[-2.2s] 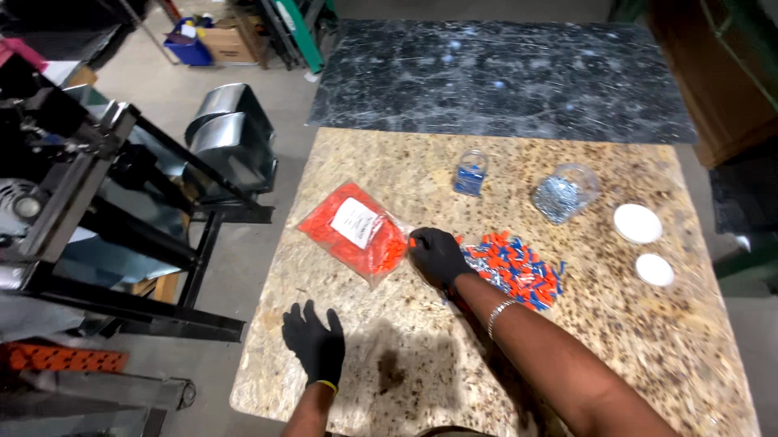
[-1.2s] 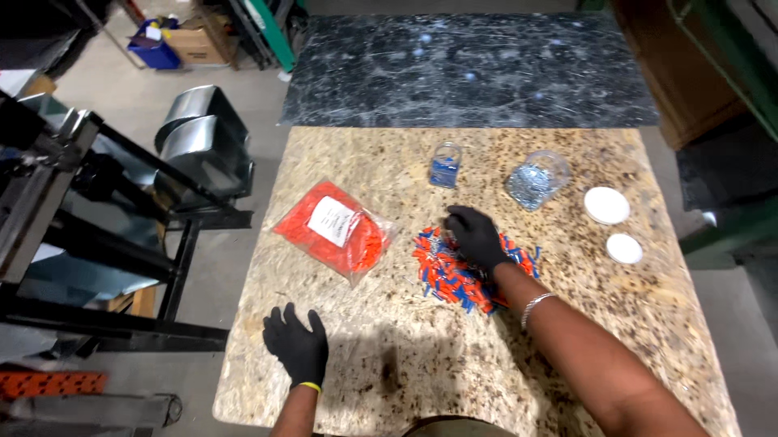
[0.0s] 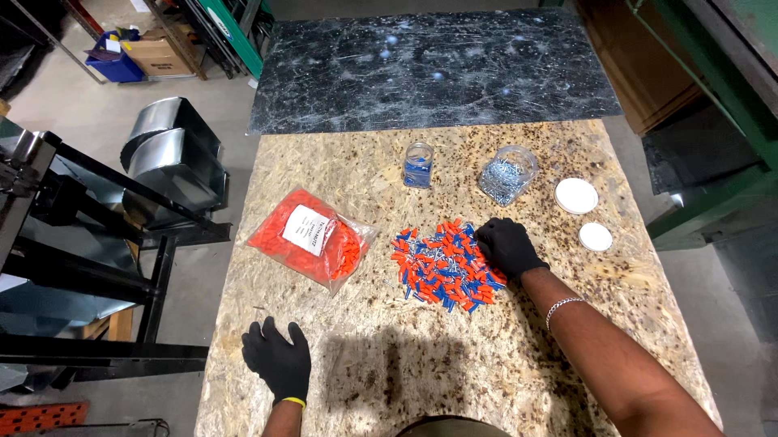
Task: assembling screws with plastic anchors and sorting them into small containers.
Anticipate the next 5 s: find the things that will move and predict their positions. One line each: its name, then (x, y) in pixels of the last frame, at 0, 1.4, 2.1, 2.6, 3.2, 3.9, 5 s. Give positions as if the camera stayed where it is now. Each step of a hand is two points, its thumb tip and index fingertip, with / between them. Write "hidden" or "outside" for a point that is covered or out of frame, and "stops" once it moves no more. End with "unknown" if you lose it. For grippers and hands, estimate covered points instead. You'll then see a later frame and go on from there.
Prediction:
small silver screw: hidden hidden hidden hidden hidden (467, 228) (521, 170)
right hand: (476, 237)/(483, 244) (519, 169)/(516, 171) (469, 235)/(449, 234) (467, 234)/(458, 233) (470, 236)/(466, 231) (469, 218)/(463, 224) (524, 155)/(519, 159)

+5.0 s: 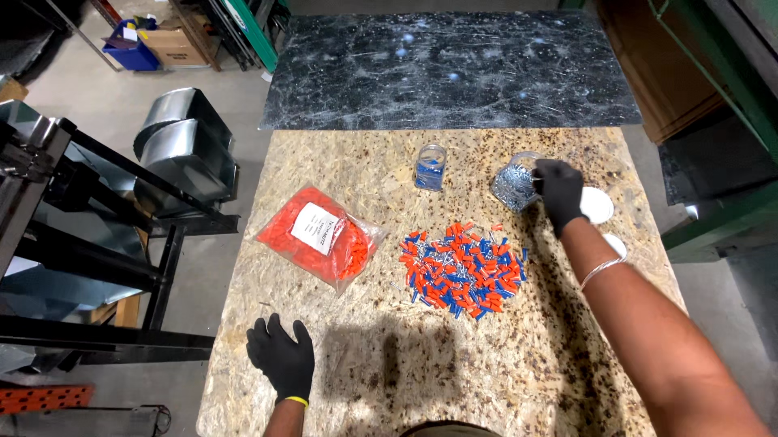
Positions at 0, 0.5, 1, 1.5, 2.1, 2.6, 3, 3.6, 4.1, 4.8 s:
small silver screw: hidden hidden hidden hidden (469, 233) (493, 207) (533, 164) hidden hidden hidden
right hand: (540, 163)/(535, 167) (447, 257)/(438, 252) (447, 253)/(444, 253) (467, 231)/(459, 241) (478, 237)/(467, 225) (492, 210)/(486, 217) (550, 181)/(530, 160) (433, 244)/(436, 247) (420, 247)/(417, 243) (440, 239)/(441, 250)

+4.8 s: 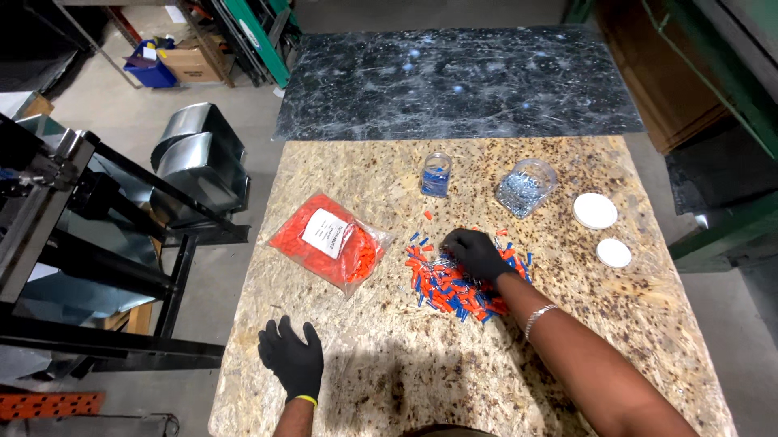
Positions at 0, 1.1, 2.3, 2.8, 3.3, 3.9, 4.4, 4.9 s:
right hand: (447, 244)/(449, 253) (540, 167)/(544, 157) (424, 261)/(425, 256) (410, 290)/(404, 290) (477, 246)/(475, 256) (528, 181)/(519, 190) (521, 195)/(524, 185) (478, 259)/(477, 255)

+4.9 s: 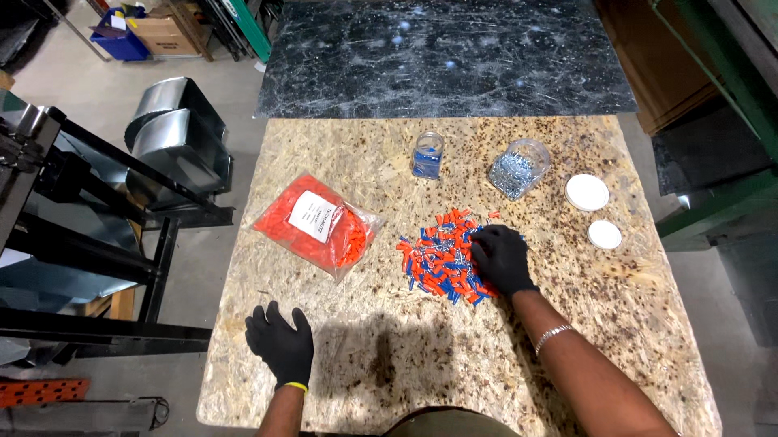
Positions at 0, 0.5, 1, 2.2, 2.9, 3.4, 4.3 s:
right hand: (471, 243)/(470, 238) (453, 242)/(460, 239) (461, 242)/(460, 235) (456, 203)/(454, 196) (503, 241)/(499, 235) (482, 231)/(480, 225) (475, 225)/(471, 227)

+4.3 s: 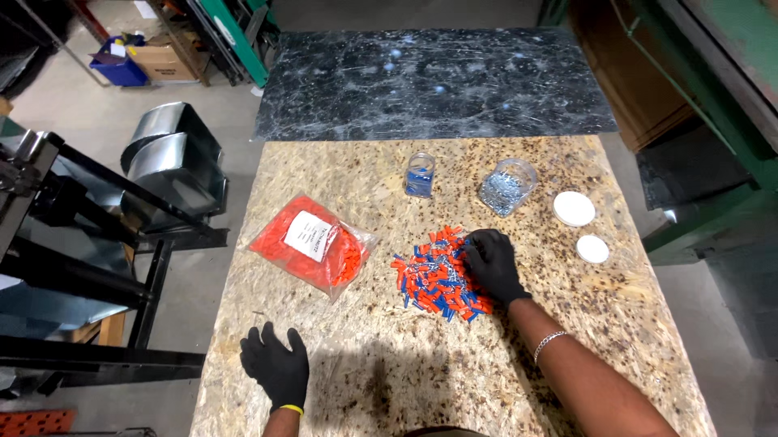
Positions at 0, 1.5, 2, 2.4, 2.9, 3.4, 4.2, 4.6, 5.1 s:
blue plastic anchor: hidden hidden hidden hidden (446, 240) (449, 218) hidden hidden hidden
right hand: (467, 242)/(464, 244) (487, 209)/(497, 230) (443, 259)/(441, 256) (426, 254)/(430, 255) (452, 239)/(449, 234) (458, 220)/(444, 220) (416, 192)/(417, 198) (416, 252)/(414, 255) (429, 253)/(428, 257)

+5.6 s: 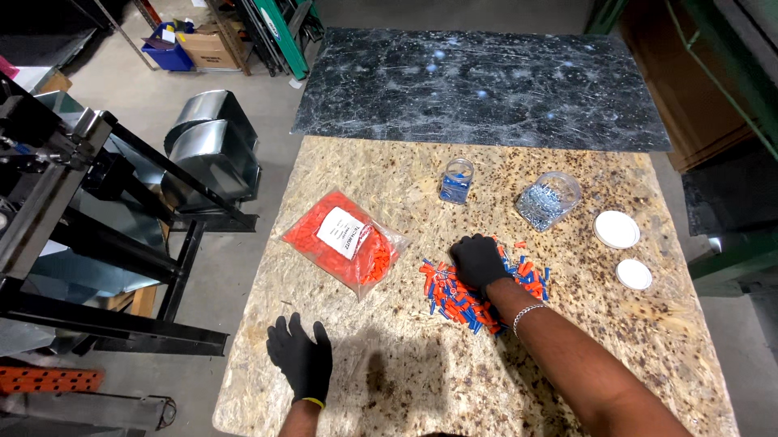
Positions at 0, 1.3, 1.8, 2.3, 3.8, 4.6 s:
blue plastic anchor: hidden (485, 219) (472, 172) hidden hidden hidden
right hand: (459, 261)/(457, 260) (489, 209)/(484, 230) (481, 165)/(472, 160) (504, 241)/(496, 241) (482, 250)/(479, 264) (408, 234)/(404, 244)

